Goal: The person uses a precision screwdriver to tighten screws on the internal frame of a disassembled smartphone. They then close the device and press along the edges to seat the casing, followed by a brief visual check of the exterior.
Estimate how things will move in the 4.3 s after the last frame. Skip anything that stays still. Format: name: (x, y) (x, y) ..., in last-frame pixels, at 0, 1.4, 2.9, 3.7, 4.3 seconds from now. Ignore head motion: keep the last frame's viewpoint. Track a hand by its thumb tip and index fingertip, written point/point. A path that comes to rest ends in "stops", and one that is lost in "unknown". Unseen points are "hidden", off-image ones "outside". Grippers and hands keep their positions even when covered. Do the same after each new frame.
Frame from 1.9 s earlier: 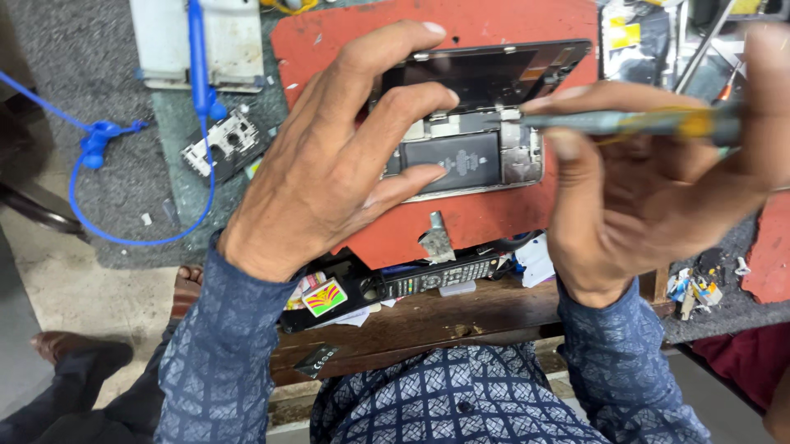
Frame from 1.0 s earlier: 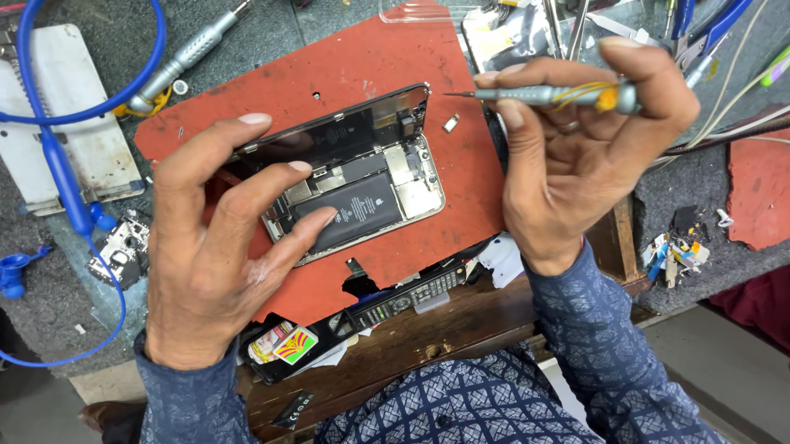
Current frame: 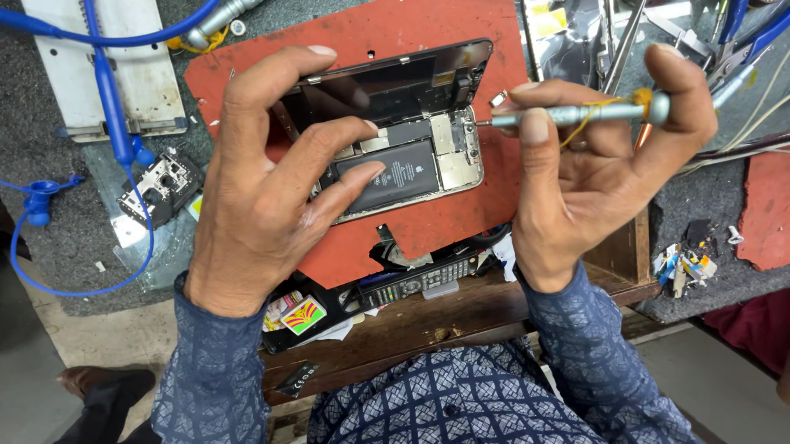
silver precision screwdriver with yellow rubber band: (574, 115) (575, 126) (547, 120) (548, 121) (545, 126)
opened black smartphone: (395, 138) (413, 137) stops
left hand: (380, 171)/(361, 133) (406, 189)/(422, 149) (405, 175)/(413, 155) (399, 177)/(419, 143) (402, 176)/(413, 145)
right hand: (535, 109)/(637, 93) (548, 117)/(640, 97) (511, 102)/(592, 114) (510, 106)/(594, 115) (503, 107)/(588, 120)

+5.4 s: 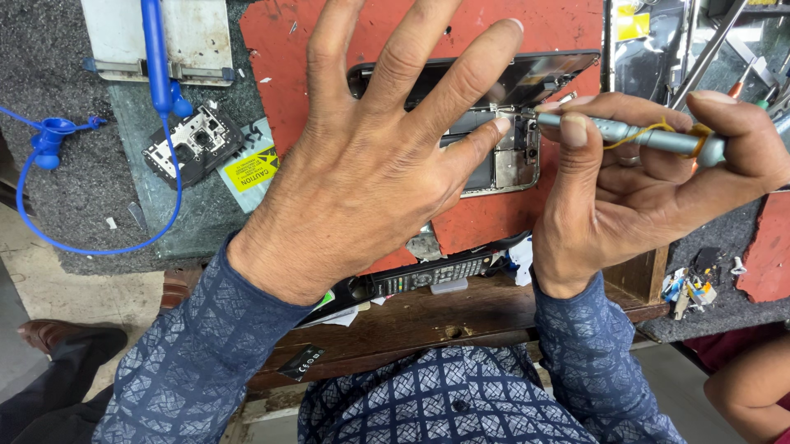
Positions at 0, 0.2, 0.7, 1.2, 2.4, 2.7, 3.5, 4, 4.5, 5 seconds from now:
silver precision screwdriver with yellow rubber band: (617, 132) (617, 132) (616, 131) (612, 129) (588, 113) (562, 116) (584, 110) (632, 100) (661, 110) (645, 121)
right hand: (575, 113)/(697, 128) (572, 112)/(695, 123) (571, 115)/(701, 119) (571, 113)/(718, 107) (562, 126)/(708, 95) (564, 129)/(716, 95) (547, 131)/(690, 85) (574, 106)/(747, 59) (601, 106)/(781, 69) (602, 114)/(767, 86)

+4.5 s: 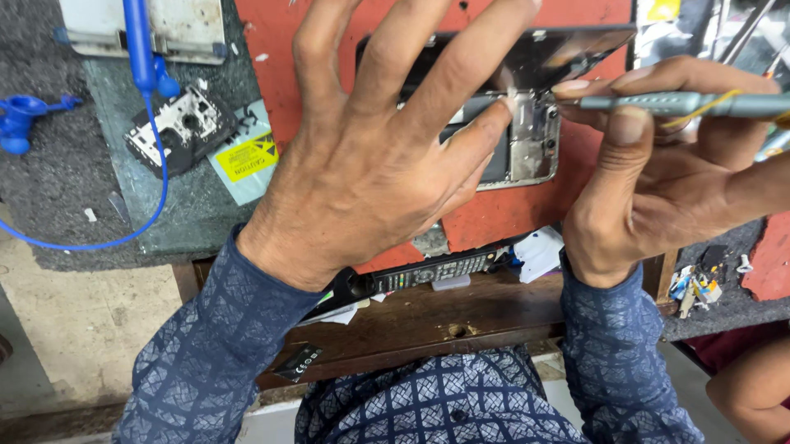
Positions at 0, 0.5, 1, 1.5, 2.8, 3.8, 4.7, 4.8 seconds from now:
silver precision screwdriver with yellow rubber band: (685, 105) (666, 116) (675, 107) (661, 114) (647, 111) (633, 66) (616, 73) (614, 73)
left hand: (445, 147)/(462, 117) (439, 148)/(459, 119) (438, 149)/(469, 111) (443, 144)/(472, 96) (462, 144)/(482, 74) (455, 148)/(464, 119) (449, 146)/(463, 117) (448, 144)/(462, 116)
right hand: (621, 99)/outside (621, 107)/outside (640, 116)/outside (626, 146)/(789, 146) (645, 90)/(783, 71) (633, 88)/(745, 31) (622, 83)/(677, 37) (624, 82)/(680, 36)

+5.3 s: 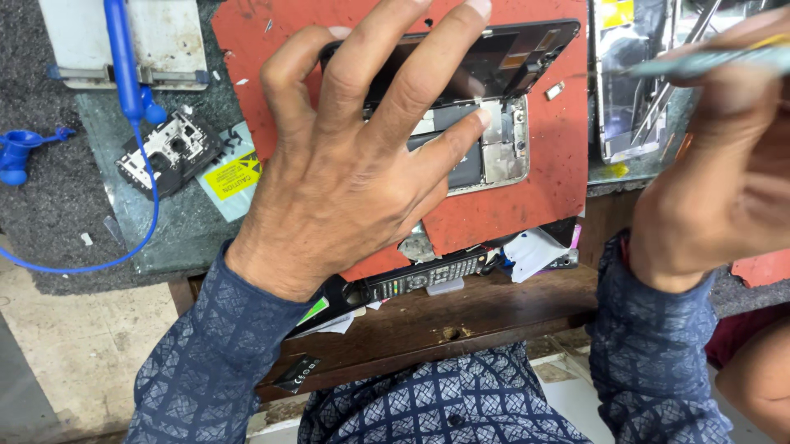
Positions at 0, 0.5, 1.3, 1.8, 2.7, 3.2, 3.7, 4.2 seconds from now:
silver precision screwdriver with yellow rubber band: (710, 62) (727, 18) (723, 75) (596, 146) (582, 146) stops
opened black smartphone: (447, 117) (442, 133) (436, 126) (431, 117) stops
left hand: (420, 161)/(447, 133) (448, 164)/(460, 157) (446, 170)/(441, 165) (442, 170)/(444, 153) (439, 166)/(447, 153) (433, 168)/(439, 162) (432, 171)/(446, 157) (429, 175)/(441, 161)
right hand: (647, 74)/(744, 32) (658, 44)/outside (667, 83)/outside (572, 141)/(659, 110) (552, 143)/(640, 115) (552, 142)/(641, 120) stops

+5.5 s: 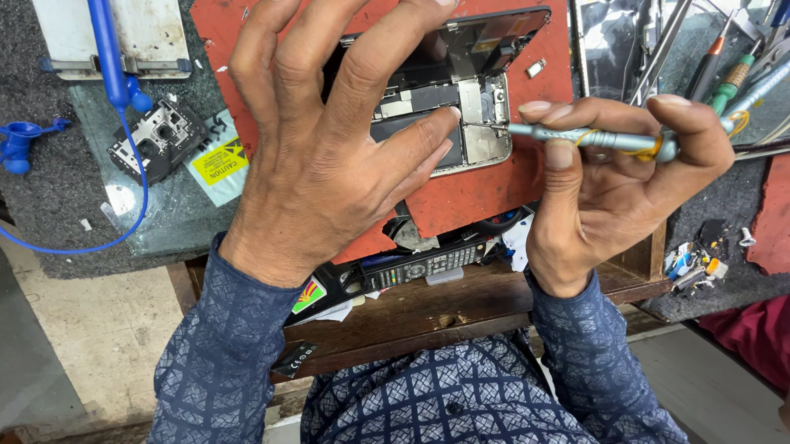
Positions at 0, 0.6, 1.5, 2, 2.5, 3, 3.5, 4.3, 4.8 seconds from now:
silver precision screwdriver with yellow rubber band: (580, 138) (583, 137) (551, 96) (550, 109) (567, 106) (591, 113) stops
left hand: (417, 153)/(445, 54) (419, 152)/(442, 65) (415, 143)/(438, 87) (417, 144)/(432, 98) (420, 139)/(437, 72) (426, 141)/(444, 41) (424, 144)/(445, 36) (423, 144)/(440, 35) (424, 146)/(439, 39)
right hand: (556, 129)/(638, 126) (557, 127)/(643, 127) (535, 90)/(615, 20) (545, 107)/(589, 56) (537, 117)/(616, 59) (543, 125)/(645, 81) (545, 125)/(661, 84) (547, 122)/(673, 89) (552, 120)/(681, 90)

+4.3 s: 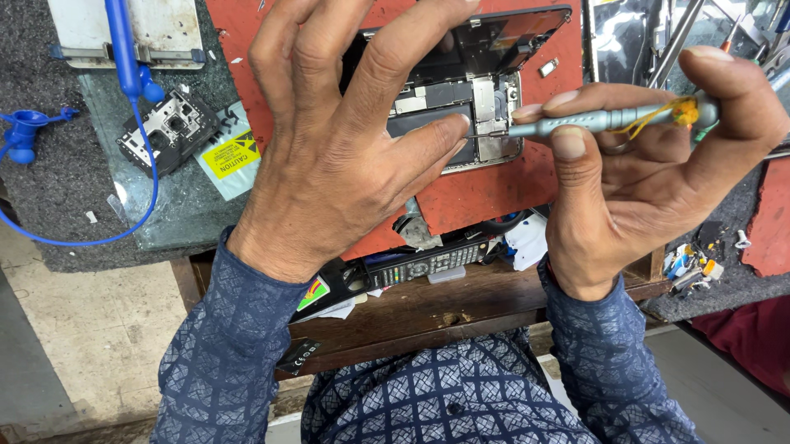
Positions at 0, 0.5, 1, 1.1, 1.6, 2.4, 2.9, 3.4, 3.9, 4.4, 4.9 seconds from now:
silver precision screwdriver with yellow rubber band: (600, 121) (601, 123) (598, 123) (598, 123) (595, 124) (595, 124) (592, 127) (611, 129) (594, 136) (591, 130) (587, 116)
left hand: (431, 145)/(453, 37) (431, 147)/(452, 41) (429, 145)/(452, 37) (429, 145)/(453, 35) (430, 147)/(453, 39) (434, 147)/(455, 36) (432, 147)/(461, 31) (434, 152)/(463, 70) (421, 164)/(438, 130) stops
right hand: (555, 126)/(683, 97) (559, 124)/(691, 97) (561, 128)/(692, 102) (561, 128)/(693, 102) (560, 122)/(695, 98) (565, 123)/(699, 104) (565, 127)/(701, 109) (571, 125)/(707, 114) (566, 120)/(697, 108) (555, 122)/(673, 104) (548, 122)/(669, 94)

